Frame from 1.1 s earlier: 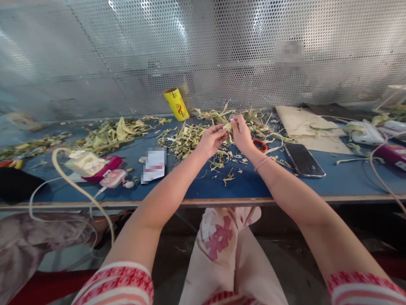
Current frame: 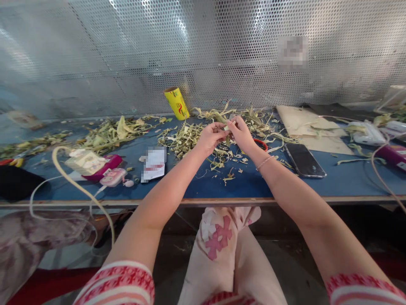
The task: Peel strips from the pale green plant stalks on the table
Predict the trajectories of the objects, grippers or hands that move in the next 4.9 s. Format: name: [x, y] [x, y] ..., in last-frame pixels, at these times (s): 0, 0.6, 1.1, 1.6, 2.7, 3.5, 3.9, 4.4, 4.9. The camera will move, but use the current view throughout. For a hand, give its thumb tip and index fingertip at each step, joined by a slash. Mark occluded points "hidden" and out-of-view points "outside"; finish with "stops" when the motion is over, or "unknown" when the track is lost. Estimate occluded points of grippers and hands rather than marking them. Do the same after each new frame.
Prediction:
left hand: [231, 131]/[224, 127] [227, 124]/[225, 124] [228, 124]/[226, 124] [224, 122]/[221, 126] [220, 118]/[218, 126] [220, 118]/[216, 126] [224, 123]/[219, 128] [216, 115]/[214, 127] [215, 117]/[216, 130]

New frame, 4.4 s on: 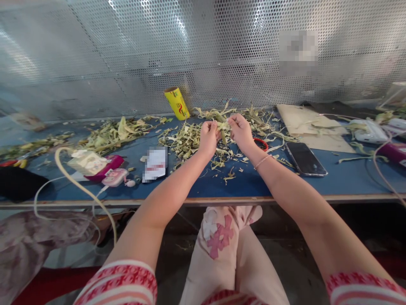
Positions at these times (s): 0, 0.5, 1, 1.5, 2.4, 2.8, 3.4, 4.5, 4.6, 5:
left hand: [216, 114]/[214, 126] [216, 116]/[216, 129] [219, 118]/[216, 129] [224, 120]/[219, 131] [215, 117]/[214, 128] [216, 118]/[213, 128] [224, 120]/[225, 128] [219, 116]/[216, 128] [219, 117]/[215, 128] [229, 122]/[222, 129]

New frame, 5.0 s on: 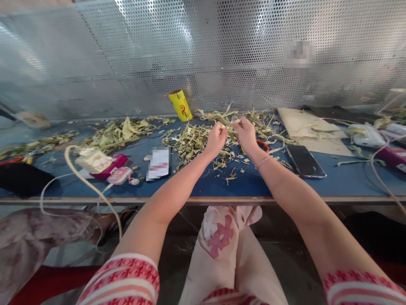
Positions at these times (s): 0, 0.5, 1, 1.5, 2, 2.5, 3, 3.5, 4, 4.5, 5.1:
left hand: [231, 124]/[224, 131] [221, 117]/[216, 128] [224, 122]/[221, 127] [222, 122]/[219, 122] [228, 128]/[224, 121] [224, 131]/[225, 123] [225, 135]/[229, 129] [225, 134]/[228, 132] [226, 132]/[223, 136] [226, 129]/[221, 132] [220, 129]/[221, 125]
right hand: [231, 118]/[237, 127] [224, 119]/[232, 126] [225, 126]/[232, 129] [228, 133]/[230, 134] [227, 132]/[228, 136] [227, 132]/[228, 135] [232, 132]/[234, 134] [230, 134]/[232, 134] [227, 136]/[230, 138] [226, 135]/[226, 135] [229, 133]/[228, 138]

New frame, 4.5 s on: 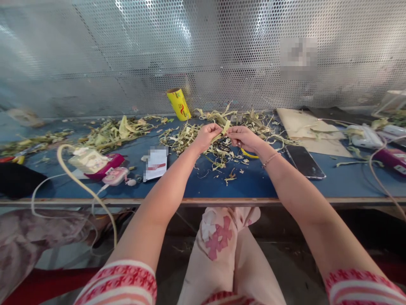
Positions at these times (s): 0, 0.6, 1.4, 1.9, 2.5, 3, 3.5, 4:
left hand: [225, 129]/[220, 133] [219, 129]/[221, 125] [223, 131]/[225, 135] [224, 132]/[227, 135] [222, 129]/[224, 130] [223, 130]/[226, 128] [222, 135]/[223, 137] [222, 136]/[228, 137]
right hand: [225, 135]/[226, 136] [228, 133]/[228, 139] [231, 134]/[228, 139] [233, 131]/[227, 133] [227, 132]/[230, 136] [229, 131]/[229, 134] [229, 136]/[230, 138] [230, 137]/[231, 140]

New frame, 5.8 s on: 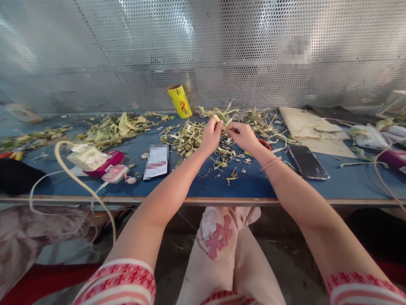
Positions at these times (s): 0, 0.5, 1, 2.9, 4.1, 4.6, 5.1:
left hand: [227, 122]/[228, 126] [223, 119]/[226, 125] [225, 121]/[225, 123] [234, 127]/[230, 133] [232, 121]/[226, 131] [231, 121]/[227, 130] [227, 120]/[229, 127]

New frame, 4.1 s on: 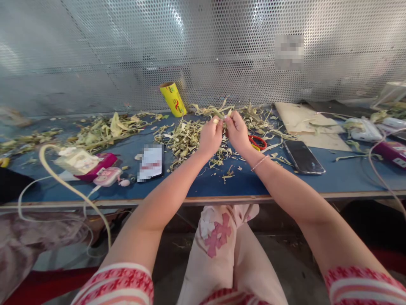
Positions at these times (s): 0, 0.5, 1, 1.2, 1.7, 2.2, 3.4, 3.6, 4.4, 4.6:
left hand: [226, 118]/[221, 129] [225, 118]/[221, 127] [221, 117]/[223, 124] [218, 117]/[222, 123] [218, 117]/[218, 127] [219, 119]/[222, 126] [224, 124]/[225, 122] [227, 131]/[221, 120] [225, 124]/[224, 124] [224, 122]/[223, 127]

